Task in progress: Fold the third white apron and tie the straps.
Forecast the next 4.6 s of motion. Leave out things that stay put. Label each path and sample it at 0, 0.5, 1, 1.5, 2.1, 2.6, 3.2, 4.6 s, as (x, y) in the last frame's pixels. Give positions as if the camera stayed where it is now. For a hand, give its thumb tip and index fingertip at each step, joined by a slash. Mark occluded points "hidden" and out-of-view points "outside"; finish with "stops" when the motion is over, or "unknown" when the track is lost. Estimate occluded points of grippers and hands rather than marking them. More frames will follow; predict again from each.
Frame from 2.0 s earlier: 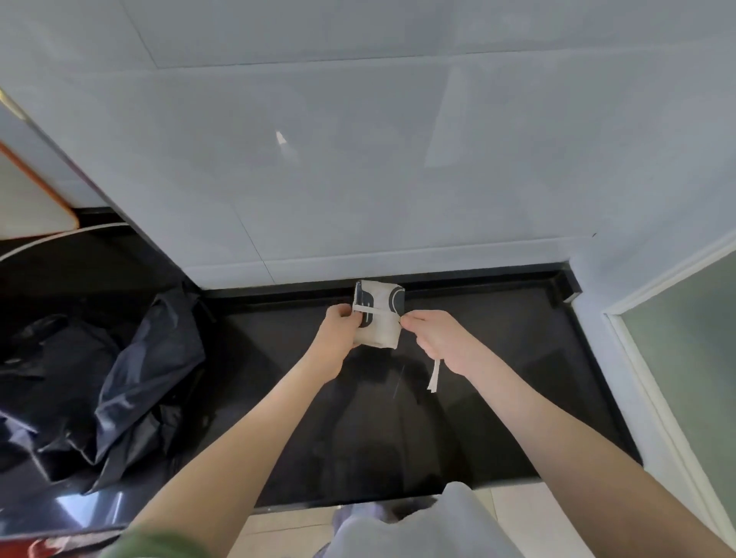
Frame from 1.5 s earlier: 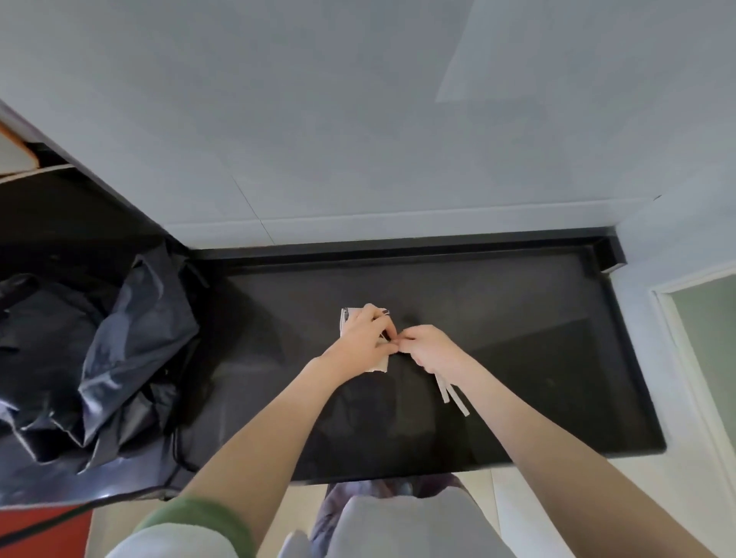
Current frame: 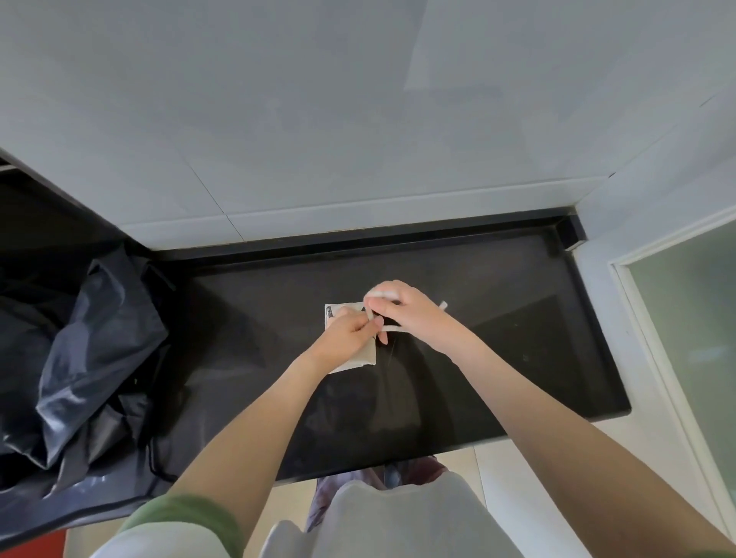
folded white apron with black cutlery print: (351, 337) (351, 341) (354, 342) (355, 342) (359, 338) (371, 347) (379, 346) (375, 354)
left hand: (380, 318)/(386, 344) (358, 304)/(371, 325) (365, 312)/(377, 333) (369, 317)/(385, 322) (349, 300)/(349, 327) (361, 310)/(380, 334) (370, 306)/(370, 297) (392, 326)/(389, 342)
right hand: (370, 301)/(365, 310) (368, 330)/(359, 332) (366, 324)/(374, 349) (394, 307)/(382, 313) (378, 320)/(385, 320) (396, 342)/(396, 321) (390, 323)/(383, 335) (422, 349)/(419, 360)

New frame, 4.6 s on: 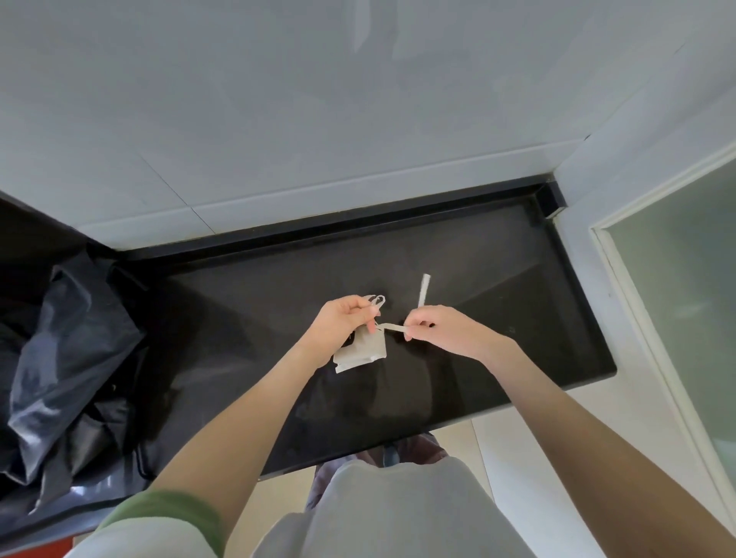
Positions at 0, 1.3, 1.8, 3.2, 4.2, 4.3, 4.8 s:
folded white apron with black cutlery print: (360, 338) (360, 345) (360, 342) (358, 330) (395, 315) (397, 295) (398, 286)
left hand: (375, 308)/(374, 325) (366, 307)/(380, 321) (370, 306)/(368, 329) (362, 360)/(375, 322) (325, 310)/(326, 313) (331, 307)/(329, 311) (383, 295)/(387, 283)
right hand: (408, 329)/(405, 340) (375, 316)/(368, 310) (377, 322)/(371, 327) (382, 327)/(392, 328) (427, 301)/(423, 304) (434, 295)/(434, 296) (422, 301)/(416, 304)

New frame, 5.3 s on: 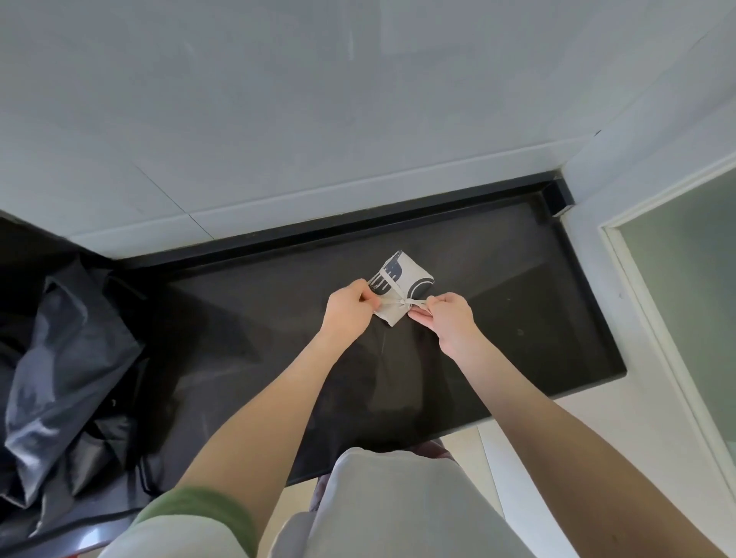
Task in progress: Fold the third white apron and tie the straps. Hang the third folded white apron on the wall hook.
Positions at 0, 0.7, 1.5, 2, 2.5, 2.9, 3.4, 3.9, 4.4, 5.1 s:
folded white apron with black cutlery print: (401, 288) (409, 203) hidden hidden hidden hidden hidden hidden hidden hidden
left hand: (371, 296)/(371, 301) (405, 199)/(397, 193) unknown
right hand: (431, 303)/(425, 300) (420, 189)/(419, 186) unknown

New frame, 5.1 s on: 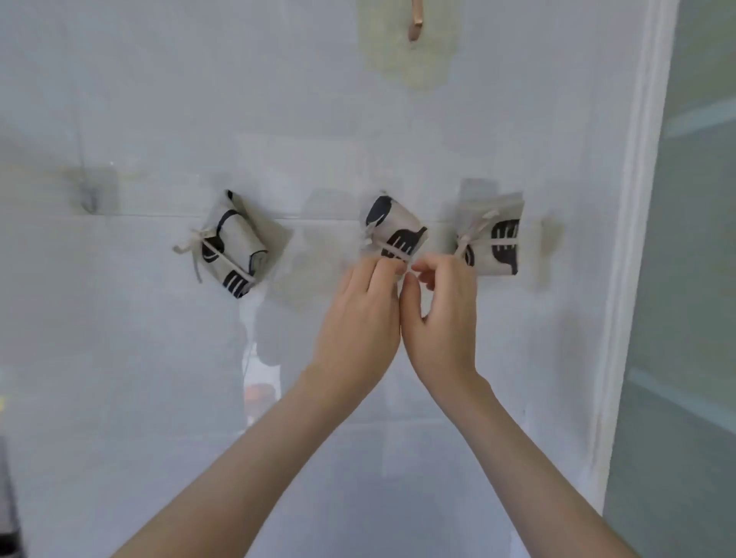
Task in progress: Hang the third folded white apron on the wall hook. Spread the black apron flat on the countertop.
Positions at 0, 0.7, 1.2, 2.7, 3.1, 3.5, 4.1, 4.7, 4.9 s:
left hand: (388, 287)/(398, 275) outside outside outside outside outside outside outside outside
right hand: (413, 275)/(409, 269) outside outside outside outside outside outside outside outside

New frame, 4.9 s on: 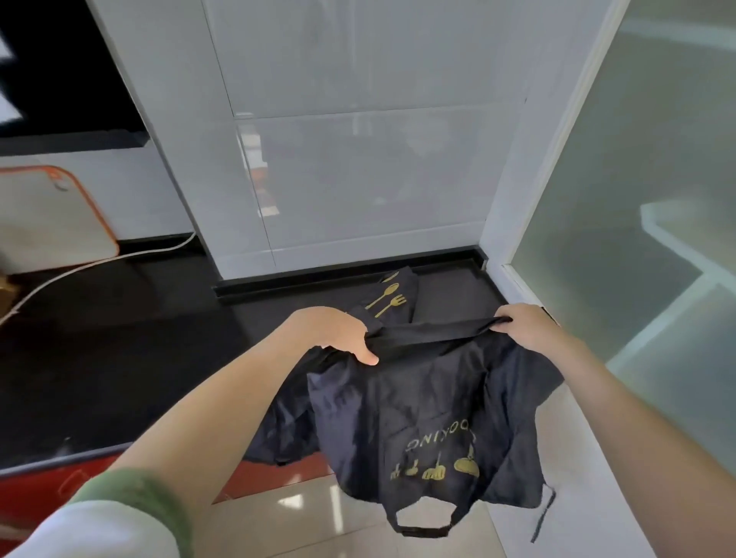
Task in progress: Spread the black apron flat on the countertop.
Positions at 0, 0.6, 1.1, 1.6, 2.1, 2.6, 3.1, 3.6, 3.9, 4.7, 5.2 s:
black apron with gold utensil print: (431, 408) (389, 377) (382, 387) (354, 391) (328, 389) (355, 367) (379, 362) (431, 385) (436, 394) (428, 398) (438, 389)
black apron with gold lettering and pocket: (293, 403) (293, 403) (322, 361) (267, 362) (199, 350) (197, 367) stops
left hand: (380, 355)/(359, 346) (343, 324)/(327, 339) (325, 336)/(328, 317) (333, 347)/(329, 327) (258, 345)/(250, 313) (343, 327)/(325, 332) (348, 268)/(330, 284) (375, 303)/(409, 278) (445, 318)/(452, 334) (450, 286)/(438, 282) (401, 282)/(393, 291)
right hand: (492, 326)/(495, 331) (452, 308)/(468, 305) (402, 340)/(403, 324) (354, 345)/(349, 327) (347, 336)/(348, 338) (405, 318)/(411, 312) (450, 302)/(467, 310) (479, 296)/(465, 289) (464, 294)/(458, 291) (456, 335)/(456, 345) (483, 345)/(494, 349)

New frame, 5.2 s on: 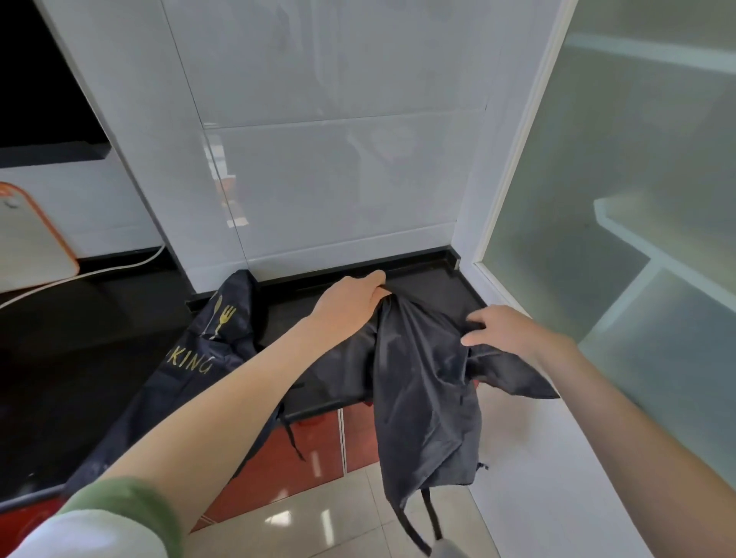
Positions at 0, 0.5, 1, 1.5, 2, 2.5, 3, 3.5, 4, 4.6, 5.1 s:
black apron with gold utensil print: (423, 385) (414, 354) (402, 371) (383, 376) (403, 378) (393, 353) (358, 339) (359, 372) (378, 357) (341, 373) (358, 375)
left hand: (381, 283)/(374, 293) (367, 275)/(349, 292) (353, 299)/(328, 317) (317, 317)/(308, 308) (422, 301)/(393, 254) (394, 249)/(391, 267) (350, 243)/(366, 241) (264, 300)/(271, 290) (288, 278)/(294, 291) (247, 271)/(255, 287) (212, 327)/(214, 329)
right hand: (463, 339)/(473, 342) (508, 289)/(506, 297) (511, 293)/(503, 295) (513, 307)/(503, 306) (389, 283)/(385, 269) (413, 341)/(415, 316) (383, 356)/(382, 354) (412, 312)/(412, 322) (416, 293)/(419, 293) (413, 348)/(422, 365) (431, 299)/(439, 309)

